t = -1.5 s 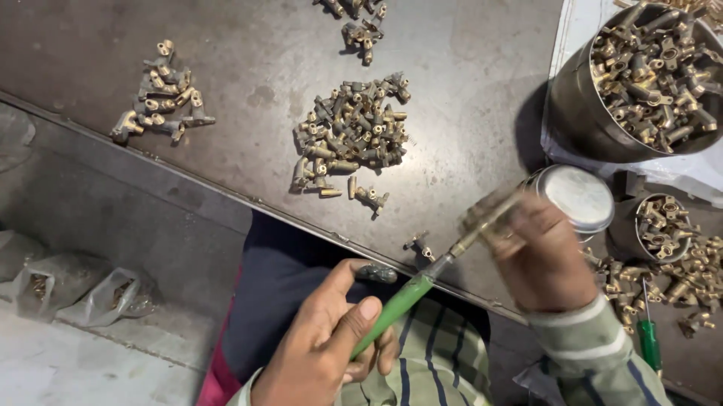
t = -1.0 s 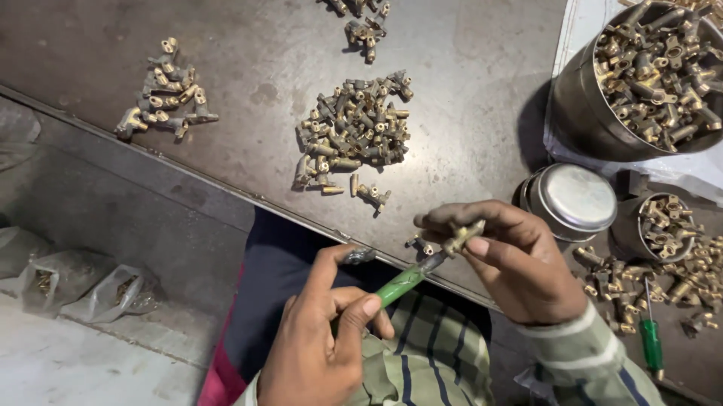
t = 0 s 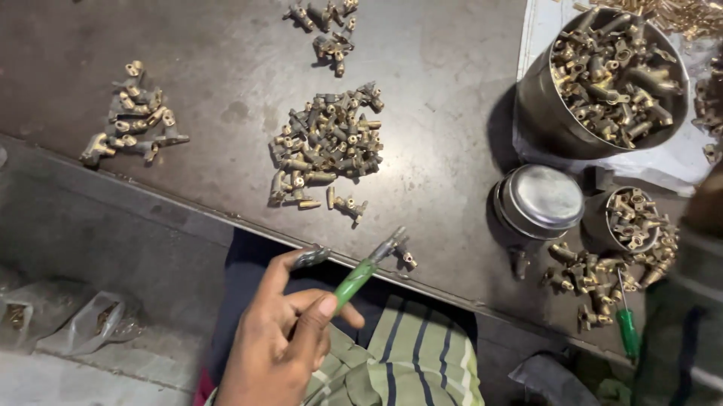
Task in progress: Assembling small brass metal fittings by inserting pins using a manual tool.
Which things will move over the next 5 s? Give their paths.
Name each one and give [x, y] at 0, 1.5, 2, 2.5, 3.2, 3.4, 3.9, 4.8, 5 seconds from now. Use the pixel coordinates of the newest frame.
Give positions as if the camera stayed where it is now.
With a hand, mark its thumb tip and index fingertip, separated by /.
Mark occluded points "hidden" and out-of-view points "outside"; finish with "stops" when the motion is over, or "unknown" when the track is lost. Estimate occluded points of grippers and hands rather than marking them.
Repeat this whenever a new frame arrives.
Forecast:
green-handled pin insertion tool: [348, 289] [288, 283] [282, 297] [351, 308] [337, 316] [344, 314] [315, 323] [359, 322] [383, 323]
brass valve fitting: [404, 256] [404, 256] [404, 256] [404, 256] [416, 257] [399, 269] [373, 271] [443, 246] hidden
brass valve fitting: [350, 209] [406, 195] [413, 182] stops
small tapered brass pin: [331, 197] [331, 197] [366, 209] [413, 262] [392, 269] hidden hidden [395, 257] [415, 240]
left hand: [332, 298]/[319, 250] [277, 304]/[251, 271] [272, 308]/[244, 270] [333, 322]/[328, 267] [326, 332]/[320, 288] [333, 337]/[332, 287] [317, 329]/[299, 296] [347, 330]/[330, 282] [372, 325]/[361, 269]
right hand: [689, 109]/[684, 103] [379, 201]/[382, 182] [374, 217]/[369, 206] [425, 262]/[411, 252] [427, 263]/[418, 246] [410, 276]/[403, 257] [413, 268]/[407, 242] [439, 245]/[420, 226] [416, 284]/[393, 271]

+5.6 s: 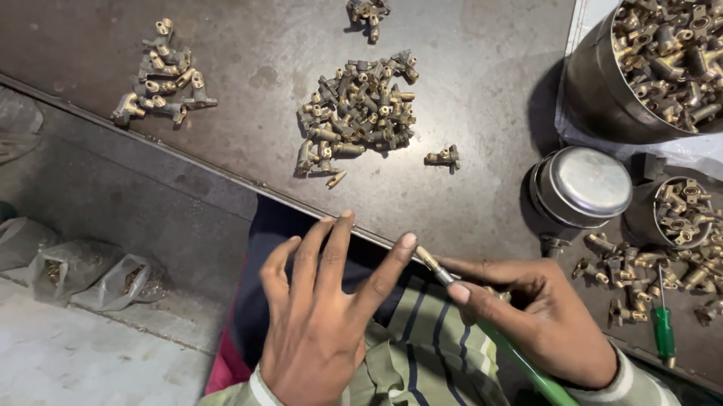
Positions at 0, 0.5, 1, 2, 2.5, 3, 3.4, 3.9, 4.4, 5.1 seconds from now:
green-handled pin insertion tool: [497, 336] [501, 334] [497, 330] [407, 263] [376, 264] [366, 263] [380, 251] [361, 207] [365, 228] [402, 265]
brass valve fitting: hidden hidden hidden hidden [454, 217] [449, 216] [434, 211] [436, 165] [457, 174] [473, 209]
small tapered brass pin: [426, 258] [430, 257] [424, 253] [426, 164] [445, 224] hidden hidden hidden hidden hidden
left hand: [352, 295]/[408, 236] [348, 268]/[413, 232] [355, 272]/[409, 230] [400, 291]/[364, 230] [348, 281]/[361, 254] [346, 274]/[335, 235] [351, 279]/[363, 252] [329, 243]/[332, 211] [343, 260]/[350, 216] [378, 264]/[379, 231]
right hand: [457, 294]/[442, 268] [460, 290]/[441, 268] [457, 283]/[434, 264] [428, 220]/[416, 215] [484, 197]/[463, 189] [472, 217]/[454, 200] [462, 195]/[442, 209] [467, 161]/[447, 168] [479, 172]/[457, 166] [498, 204]/[485, 187]

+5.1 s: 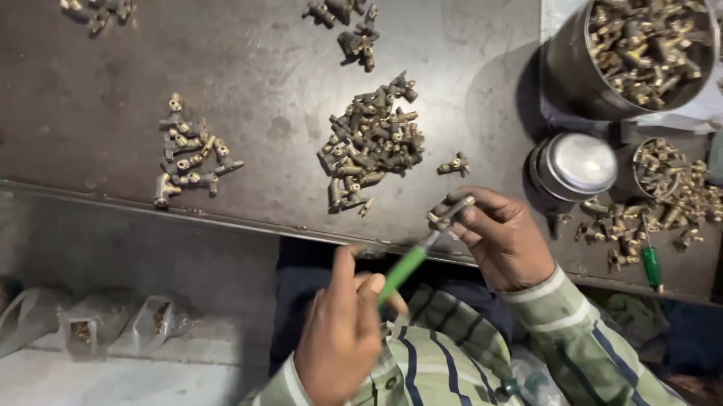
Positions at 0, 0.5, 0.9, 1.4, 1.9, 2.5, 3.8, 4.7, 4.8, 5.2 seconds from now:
green-handled pin insertion tool: [399, 274] [382, 252] [405, 275] [377, 266] [545, 167] [314, 228] [360, 242] [340, 272] [348, 271] [420, 263]
brass valve fitting: [450, 214] [437, 209] [474, 198] [437, 219] hidden hidden hidden hidden hidden hidden
brass valve fitting: hidden hidden hidden hidden hidden [393, 111] [416, 194] [376, 208] [417, 190] hidden
small tapered brass pin: hidden hidden hidden hidden hidden hidden hidden hidden [383, 210] [424, 170]
left hand: [380, 277]/[376, 248] [375, 262]/[374, 229] [396, 266]/[401, 239] [375, 270]/[366, 227] [530, 193]/[504, 131] [308, 246]/[284, 216] [347, 269]/[343, 220] [333, 281]/[307, 246] [342, 277]/[318, 239] [372, 272]/[349, 218]
right hand: [470, 208]/[457, 194] [455, 205]/[445, 197] [498, 192]/[484, 181] [464, 202]/[443, 198] [482, 211]/[469, 203] [387, 113]/[390, 103] [422, 205]/[412, 177] [388, 209]/[378, 192] [422, 184]/[403, 169] [426, 218]/[403, 207]

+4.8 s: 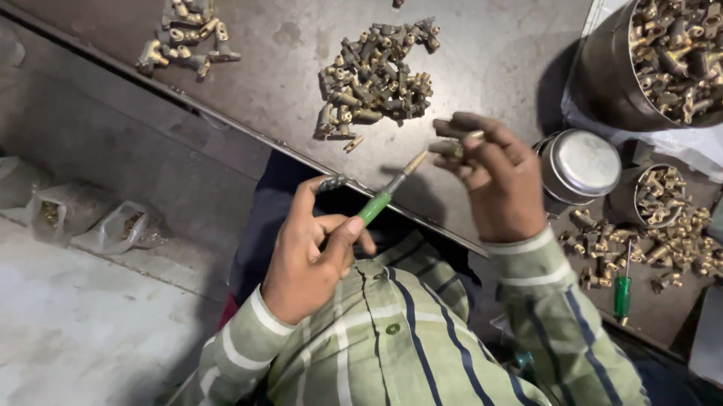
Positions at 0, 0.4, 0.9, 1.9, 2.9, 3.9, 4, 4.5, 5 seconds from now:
green-handled pin insertion tool: [364, 217] [444, 221] [503, 272] [514, 263] [398, 179] [400, 207] [411, 201] [412, 199] [404, 196]
brass valve fitting: [456, 148] hidden hidden hidden [485, 140] [476, 154] [483, 159] [478, 160] [496, 159]
small tapered brass pin: [416, 161] [474, 124] [440, 176] [452, 162] [478, 144] hidden hidden hidden hidden
left hand: [357, 220]/[340, 177] [397, 216]/[379, 161] [387, 211]/[435, 144] [409, 215]/[464, 149] [371, 194]/[380, 160] [377, 204]/[371, 168] [391, 203]/[384, 165] [401, 201]/[396, 161] [391, 199]/[387, 157]
right hand: [464, 142]/[446, 123] [464, 175]/[439, 160] [475, 215]/[449, 194] [499, 196]/[459, 185] [519, 128]/[494, 125] [492, 162]/[476, 153] [499, 160]/[483, 150] [505, 153]/[490, 146] [547, 147]/[501, 133]

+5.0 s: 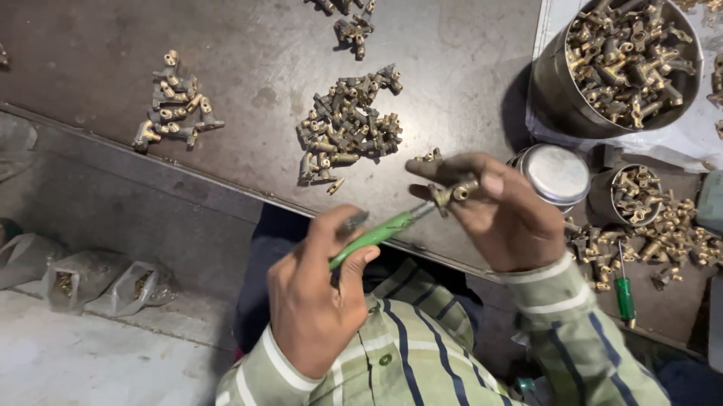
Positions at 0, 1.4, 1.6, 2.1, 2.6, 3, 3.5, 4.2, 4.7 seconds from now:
green-handled pin insertion tool: [373, 238] [369, 254] [359, 237] [336, 232] [438, 169] [319, 227] [275, 244] [339, 243] [346, 249]
brass valve fitting: [429, 157] [429, 157] [429, 157] [429, 157] [437, 154] [430, 171] [426, 173] [420, 175] [420, 175]
brass valve fitting: [453, 193] [469, 206] [434, 199] [385, 215] hidden hidden hidden hidden hidden
small tapered brass pin: [336, 186] [336, 186] [336, 186] [336, 186] [336, 186] [336, 186] [336, 186] [402, 197] [402, 197]
left hand: [362, 242]/[352, 206] [366, 251]/[346, 207] [347, 245]/[338, 212] [335, 229]/[327, 181] [417, 181]/[408, 122] [312, 234]/[294, 203] [267, 255]/[238, 223] [329, 258]/[324, 213] [336, 252]/[323, 216]
right hand: [494, 178]/[454, 169] [497, 199]/[472, 183] [451, 202]/[440, 191] [485, 171]/[479, 164] [438, 176]/[435, 152] [436, 163]/[441, 177] [383, 191]/[376, 175] [413, 206]/[404, 193] [444, 194]/[426, 172]

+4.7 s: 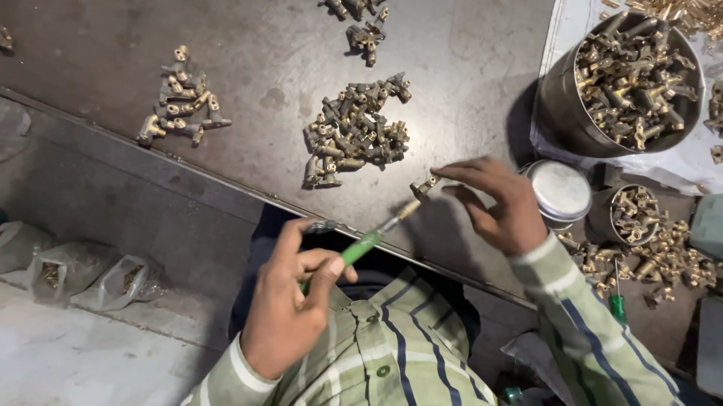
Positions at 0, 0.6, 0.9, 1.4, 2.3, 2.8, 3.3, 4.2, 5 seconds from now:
green-handled pin insertion tool: [348, 257] [350, 252] [314, 281] [336, 270] [362, 266] [482, 291] [491, 313] [473, 293] [395, 228]
brass valve fitting: [425, 186] [398, 219] [378, 230] [391, 227] [460, 211] hidden hidden hidden [447, 194]
small tapered brass pin: [408, 209] hidden hidden hidden [406, 212] [428, 200] [424, 227] [414, 194] hidden
left hand: [338, 261]/[326, 224] [342, 270]/[343, 227] [312, 286]/[293, 255] [336, 274]/[319, 238] [358, 271]/[341, 227] [376, 277]/[372, 203] [345, 256]/[418, 206] [386, 269]/[392, 199] [362, 253]/[383, 218]
right hand: [447, 206]/[430, 183] [411, 222]/[401, 209] [405, 229]/[398, 198] [390, 241]/[383, 215] [465, 202]/[449, 183] [460, 242]/[444, 216] [454, 265]/[433, 240] [448, 239]/[423, 219] [478, 183]/[456, 171]

